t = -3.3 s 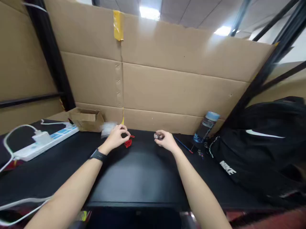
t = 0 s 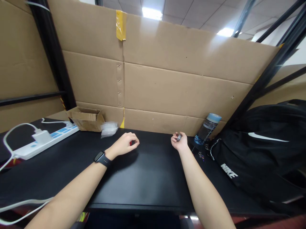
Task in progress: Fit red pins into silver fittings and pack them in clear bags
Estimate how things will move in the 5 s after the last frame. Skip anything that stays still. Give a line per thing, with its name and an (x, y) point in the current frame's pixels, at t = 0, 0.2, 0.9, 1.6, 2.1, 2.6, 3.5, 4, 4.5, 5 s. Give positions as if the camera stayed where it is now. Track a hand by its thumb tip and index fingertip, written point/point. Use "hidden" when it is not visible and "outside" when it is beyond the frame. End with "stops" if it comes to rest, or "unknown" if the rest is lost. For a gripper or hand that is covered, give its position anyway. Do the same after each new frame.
stack of silver fittings: (178, 137) (175, 139) (173, 138) (176, 136) (171, 137) (170, 139) (171, 138) (171, 136) (171, 135) (169, 134)
left hand: (139, 144)/(139, 146) (137, 143)/(138, 145) (135, 142)/(136, 143) (133, 140)/(134, 142) stops
right hand: (178, 131)/(178, 133) (176, 133)/(175, 134) (175, 135)/(174, 134) (178, 132)/(177, 132) (173, 136)/(173, 133) (172, 134)/(174, 133) (174, 134)/(174, 133) (174, 132)/(175, 132) stops

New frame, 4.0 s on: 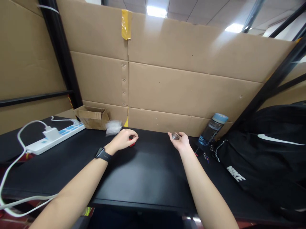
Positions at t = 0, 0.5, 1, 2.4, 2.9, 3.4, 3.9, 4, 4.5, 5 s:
right hand: (179, 132)/(179, 132) (179, 132)/(178, 131) (176, 132)/(177, 131) (169, 134)/(172, 132) (173, 134)/(176, 133) (177, 132)/(179, 133) (176, 131)/(176, 132) (176, 131)/(176, 132) (180, 132)/(178, 131) (179, 131)/(180, 135)

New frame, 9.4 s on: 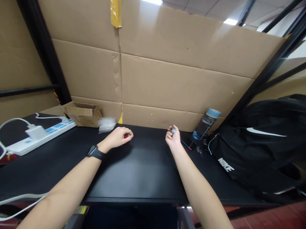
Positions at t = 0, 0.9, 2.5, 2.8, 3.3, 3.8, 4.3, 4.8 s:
stack of silver fittings: (173, 131) (173, 133) (169, 134) (172, 133) (162, 138) stops
right hand: (173, 126)/(172, 128) (173, 128)/(173, 129) (173, 127)/(171, 129) (171, 126)/(171, 129) (160, 143)/(161, 139) (159, 142)/(159, 137) stops

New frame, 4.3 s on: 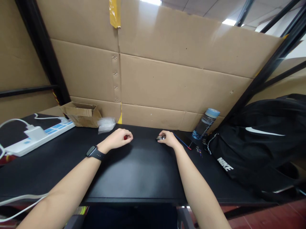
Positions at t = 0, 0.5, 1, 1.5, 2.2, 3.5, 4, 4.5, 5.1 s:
left hand: (131, 139)/(132, 141) (131, 139)/(132, 141) (132, 139)/(131, 141) (131, 137)/(131, 139) (124, 134)/(124, 127) unknown
right hand: (159, 142)/(159, 136) (158, 140)/(160, 136) (157, 140)/(160, 136) (162, 140)/(163, 134) (162, 142)/(161, 136) (162, 141)/(161, 134) (163, 141)/(161, 134) (164, 142)/(164, 136) (162, 152)/(167, 139)

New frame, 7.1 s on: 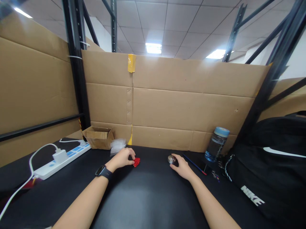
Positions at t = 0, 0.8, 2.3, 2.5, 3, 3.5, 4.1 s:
single red pin: hidden (146, 166) (148, 155) (147, 153) (150, 158) stops
left hand: (134, 162)/(135, 161) (142, 166)/(143, 167) (149, 156)/(150, 154) (148, 155)/(149, 156) (149, 157)/(150, 159) stops
right hand: (172, 165)/(172, 155) (172, 162)/(170, 154) (154, 162)/(155, 149) (151, 161)/(153, 149) (150, 165)/(154, 155) (150, 164)/(155, 156) (150, 164)/(154, 158)

